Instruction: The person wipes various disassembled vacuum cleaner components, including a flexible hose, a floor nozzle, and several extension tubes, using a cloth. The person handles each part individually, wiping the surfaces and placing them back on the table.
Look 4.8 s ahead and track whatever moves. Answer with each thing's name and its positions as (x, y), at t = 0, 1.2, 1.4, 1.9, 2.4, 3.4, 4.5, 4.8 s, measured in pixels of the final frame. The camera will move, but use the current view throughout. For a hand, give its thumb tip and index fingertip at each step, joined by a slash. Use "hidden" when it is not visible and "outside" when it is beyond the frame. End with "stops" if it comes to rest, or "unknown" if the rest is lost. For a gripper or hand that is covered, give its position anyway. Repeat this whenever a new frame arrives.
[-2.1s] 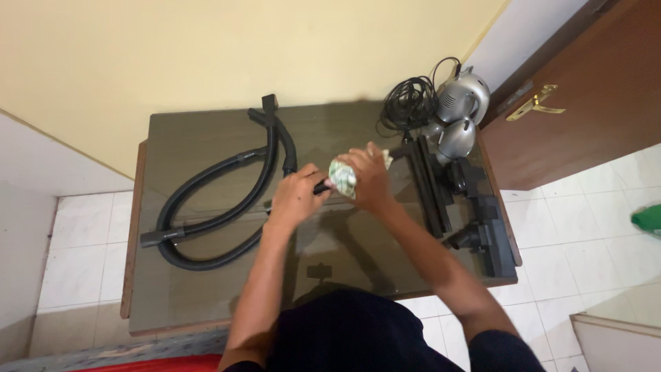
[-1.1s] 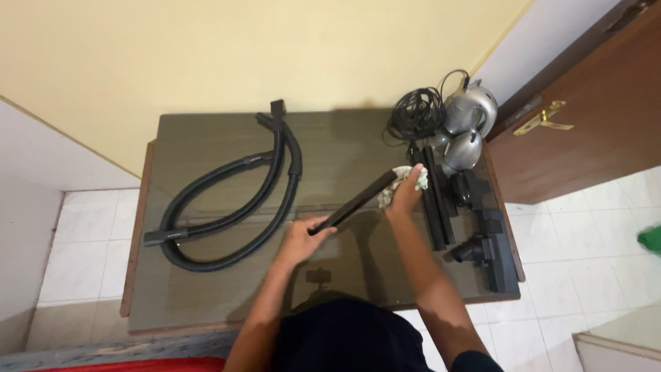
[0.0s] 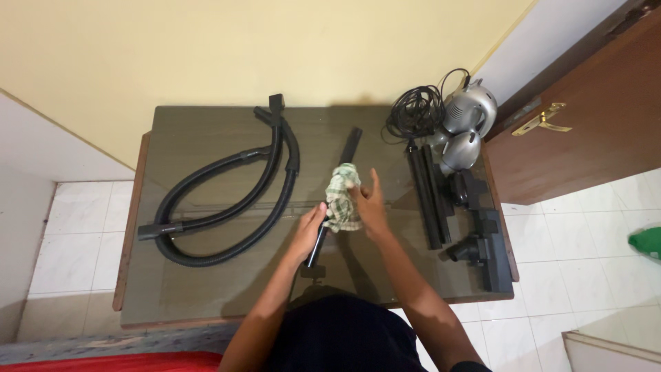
black extension tube: (334, 197) (315, 204) (312, 205) (310, 208) (322, 196) (333, 188) (371, 169) (365, 167)
green and white checked cloth: (343, 197) (337, 218) (340, 221) (333, 223) (333, 228) (344, 222) (367, 177) (361, 178)
left hand: (322, 207)/(333, 215) (334, 210)/(318, 212) (332, 209)/(318, 215) (321, 219)/(309, 214) (333, 213)/(320, 210) (342, 201)/(339, 204) (352, 209)/(346, 200) (352, 208)/(342, 194)
right hand: (353, 187)/(367, 173) (344, 218)/(342, 213) (345, 235)/(340, 227) (326, 226)/(333, 205) (329, 239)/(336, 212) (342, 228)/(339, 208) (387, 167)/(373, 163) (378, 164)/(368, 160)

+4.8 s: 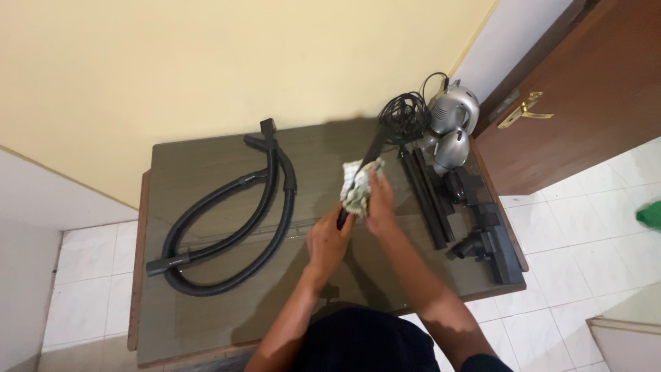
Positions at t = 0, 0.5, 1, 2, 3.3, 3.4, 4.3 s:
black extension tube: (362, 176) (376, 195) (372, 175) (303, 192) (361, 201) (366, 202) (324, 191)
green and white checked cloth: (359, 186) (393, 166) (369, 182) (349, 223) (393, 177) (395, 178) (375, 186)
left hand: (354, 216)/(343, 204) (352, 230)/(354, 238) (345, 218)/(341, 202) (286, 177)/(281, 175) (337, 224)/(338, 213) (337, 224)/(342, 233) (336, 207)/(336, 207)
right hand: (374, 171)/(364, 168) (411, 149)/(400, 145) (373, 168)/(371, 167) (344, 227)/(346, 210) (409, 160)/(397, 153) (415, 161)/(401, 155) (381, 173)/(377, 174)

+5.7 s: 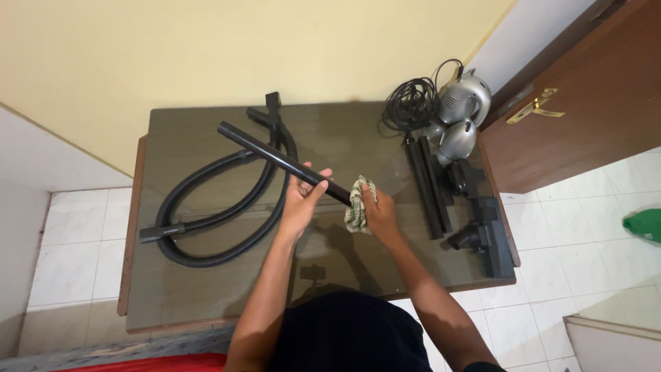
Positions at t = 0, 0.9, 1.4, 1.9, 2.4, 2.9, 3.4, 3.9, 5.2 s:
black extension tube: (294, 168) (376, 186) (356, 199) (331, 201) (327, 193) (384, 186) (402, 202) (415, 199) (417, 191)
green and white checked cloth: (359, 205) (382, 186) (418, 169) (367, 193) (372, 227) (396, 246) (437, 255) (477, 237) (474, 232)
left hand: (323, 182)/(309, 164) (360, 216)/(358, 195) (328, 219)/(321, 205) (319, 215)/(314, 198) (312, 194)/(321, 178) (382, 200)/(364, 182) (412, 217)/(402, 219) (427, 208)/(415, 209) (432, 203)/(413, 196)
right hand: (364, 185)/(360, 199) (409, 175)/(389, 169) (444, 163)/(429, 150) (358, 195)/(368, 183) (364, 228)/(366, 222) (393, 232)/(390, 235) (439, 242)/(437, 241) (483, 222)/(473, 224) (477, 217)/(467, 222)

